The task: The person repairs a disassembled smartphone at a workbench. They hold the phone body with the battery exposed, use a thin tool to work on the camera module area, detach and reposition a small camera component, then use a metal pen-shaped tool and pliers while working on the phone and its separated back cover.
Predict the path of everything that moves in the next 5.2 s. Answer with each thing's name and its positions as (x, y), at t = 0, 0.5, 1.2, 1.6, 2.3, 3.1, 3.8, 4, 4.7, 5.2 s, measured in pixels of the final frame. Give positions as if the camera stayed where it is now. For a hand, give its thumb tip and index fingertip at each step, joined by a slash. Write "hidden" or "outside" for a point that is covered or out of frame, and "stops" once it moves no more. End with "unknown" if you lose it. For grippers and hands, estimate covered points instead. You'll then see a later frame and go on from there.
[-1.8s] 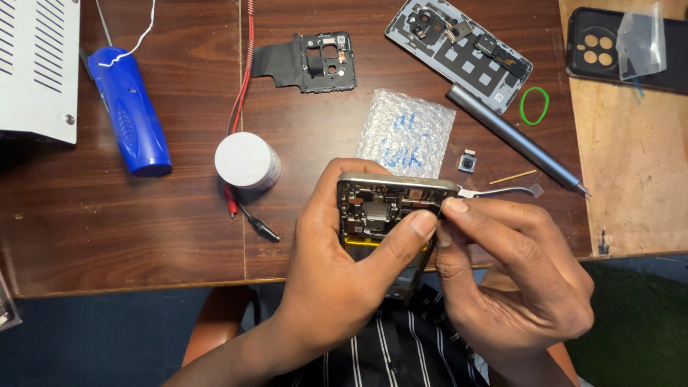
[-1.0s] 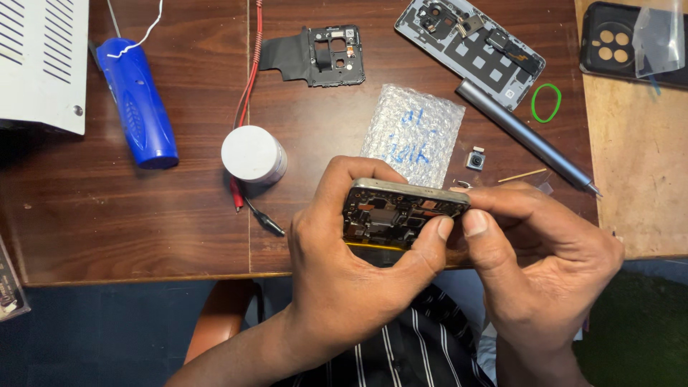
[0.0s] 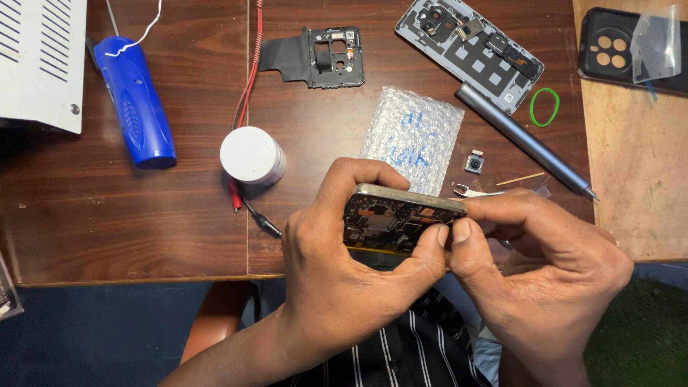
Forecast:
opened smartphone body with yellow-edged battery: (391, 243) (388, 246) (395, 252) (397, 254) (395, 256) (398, 263) (397, 260) (400, 260) (412, 295) (416, 290)
left hand: (440, 230)/(397, 182) (442, 239)/(398, 188) (445, 248)/(403, 188) (448, 256)/(408, 189) (451, 249)/(407, 195) (454, 255)/(413, 210) (457, 251)/(416, 201) (453, 249)/(412, 205) (400, 234)/(428, 234) (390, 222)/(423, 239)
right hand: (462, 223)/(470, 207) (465, 228)/(470, 209) (472, 241)/(472, 216) (468, 250)/(468, 220) (469, 250)/(469, 229) (472, 249)/(471, 230) (473, 244)/(470, 227) (474, 242)/(470, 233) (474, 217)/(454, 208) (477, 218)/(456, 209)

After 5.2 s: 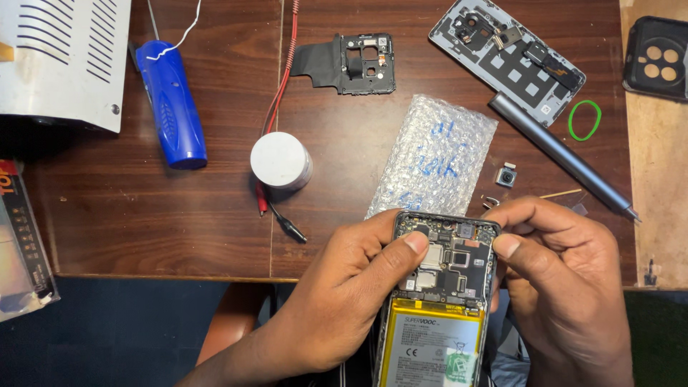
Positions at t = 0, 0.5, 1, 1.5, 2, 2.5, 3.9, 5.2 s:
opened smartphone body with yellow-edged battery: (439, 310) (447, 304) (454, 306) (466, 322) (466, 320) (472, 329) (485, 329) (427, 189)
left hand: (417, 240)/(449, 258) (425, 236)/(459, 246) (424, 259)/(465, 244) (430, 259)/(474, 249) (434, 256)/(475, 245) (440, 264)/(485, 249) (441, 267)/(486, 246) (427, 130)/(429, 108)
right hand: (505, 239)/(483, 227) (488, 247)/(472, 211) (498, 250)/(483, 212) (513, 275)/(497, 217) (512, 270)/(489, 214) (512, 286)/(504, 222) (540, 280)/(512, 217) (474, 221)/(481, 192)

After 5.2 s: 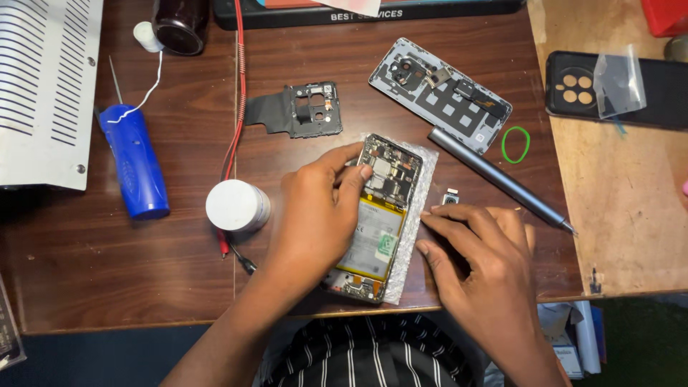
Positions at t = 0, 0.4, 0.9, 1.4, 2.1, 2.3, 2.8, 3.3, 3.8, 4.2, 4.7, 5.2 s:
opened smartphone body with yellow-edged battery: (376, 219) (378, 228) (372, 241) stops
silver rectangular camera module: (440, 76) (440, 76) (440, 76) (440, 76) (440, 76) (435, 81) (450, 75) (510, 183) (421, 257) (401, 296) (388, 251) (379, 218)
bubble wrap pouch with blue writing: (391, 219) (377, 218) (366, 228) (372, 229) stops
left hand: (367, 167)/(369, 146) (353, 187)/(345, 168) (330, 245)/(323, 216) (214, 236)/(190, 213) (300, 229)/(284, 194) (306, 233)/(295, 203) (310, 238)/(300, 211) (325, 242)/(317, 214) (354, 275)/(342, 230) (365, 312)/(362, 273) (373, 357)/(369, 317) (322, 234)/(315, 190)
right hand: (423, 246)/(425, 218) (404, 259)/(421, 220) (424, 239)/(420, 222) (429, 218)/(426, 204) (466, 86)/(449, 61) (446, 95)/(431, 73) (456, 91)/(456, 72) (532, 198)/(502, 181) (416, 270)/(466, 186) (409, 300)/(506, 171) (418, 339)/(469, 255) (384, 233)/(383, 216)

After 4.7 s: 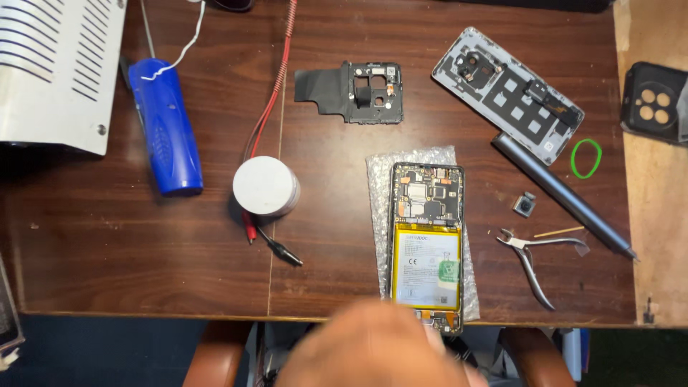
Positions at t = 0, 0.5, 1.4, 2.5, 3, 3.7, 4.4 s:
silver rectangular camera module: (462, 267) (442, 225) (421, 208) (423, 207) (427, 211) (420, 208) (420, 211)
left hand: outside/(479, 358) (396, 241)/(398, 190) (392, 231)/(392, 192) (399, 233)/(401, 199) (414, 233)/(424, 204) (409, 231)/(419, 204) (409, 233)/(419, 208)
right hand: (496, 373)/(592, 291) (451, 243)/(456, 226) (430, 228)/(430, 209) (483, 231)/(479, 211) (457, 245)/(454, 215) (451, 236)/(444, 206) (530, 203)/(528, 170)

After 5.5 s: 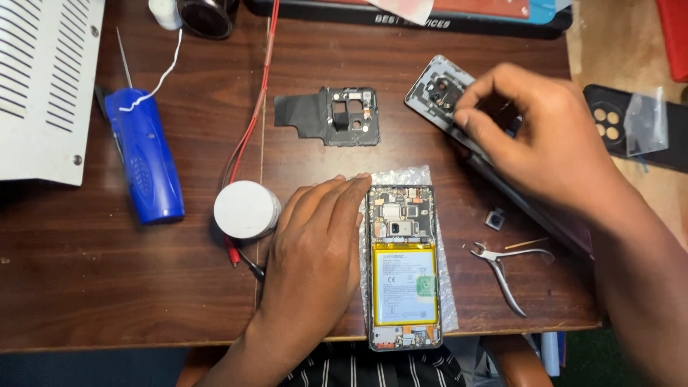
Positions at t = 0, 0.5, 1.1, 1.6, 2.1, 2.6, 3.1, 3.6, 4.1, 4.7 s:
tiny black camera module with copper flex: hidden hidden (449, 103) (449, 135) (430, 160) stops
small black camera module with silver connector: hidden hidden hidden hidden (438, 98) (447, 107) (422, 202) (412, 219) (333, 212) (333, 212)
left hand: (349, 222)/(361, 178) (353, 222)/(361, 176) (356, 219)/(362, 176) (355, 219)/(360, 175) (354, 220)/(362, 175) (354, 219)/(361, 175) (412, 220)/(399, 206) (404, 230)/(395, 220) (310, 217)/(304, 207) (308, 240)/(292, 230)
right hand: (471, 123)/(475, 114) (469, 95)/(461, 79) (457, 103)/(464, 98) (459, 130)/(452, 123) (457, 104)/(449, 83) (450, 117)/(449, 112) (441, 202)/(434, 210) (432, 223)/(419, 216) (390, 185)/(373, 171) (379, 161)/(377, 149)

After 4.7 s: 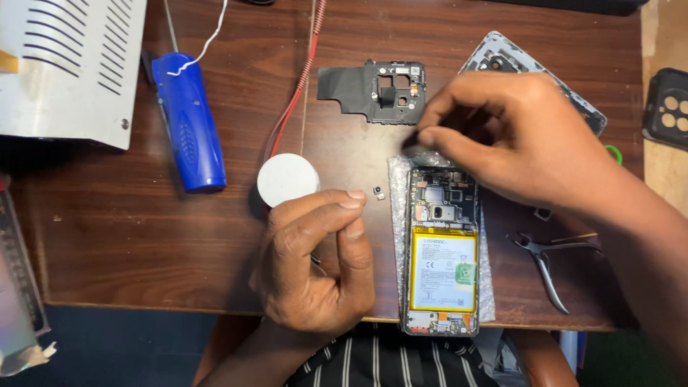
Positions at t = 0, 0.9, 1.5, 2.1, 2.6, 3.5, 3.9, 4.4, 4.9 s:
tiny black camera module with copper flex: (478, 143) (478, 143) (478, 143) (478, 143) (478, 143) (478, 143) (478, 143) (475, 142) (452, 185)
small black camera module with silver connector: (378, 192) (476, 141) (443, 177) stops
left hand: (355, 216)/(343, 205) (407, 223)/(403, 210) (447, 247)/(424, 172) (445, 249)/(407, 167) (444, 249)/(404, 168) (445, 252)/(407, 172) (444, 252)/(405, 172) (445, 249)/(403, 171) (395, 218)/(406, 180)
right hand: (426, 141)/(424, 129) (498, 142)/(487, 132) (456, 177)/(448, 171) (476, 203)/(465, 180) (464, 213)/(454, 185) (476, 216)/(450, 186) (470, 208)/(448, 180) (509, 155)/(495, 135) (464, 200)/(469, 184)

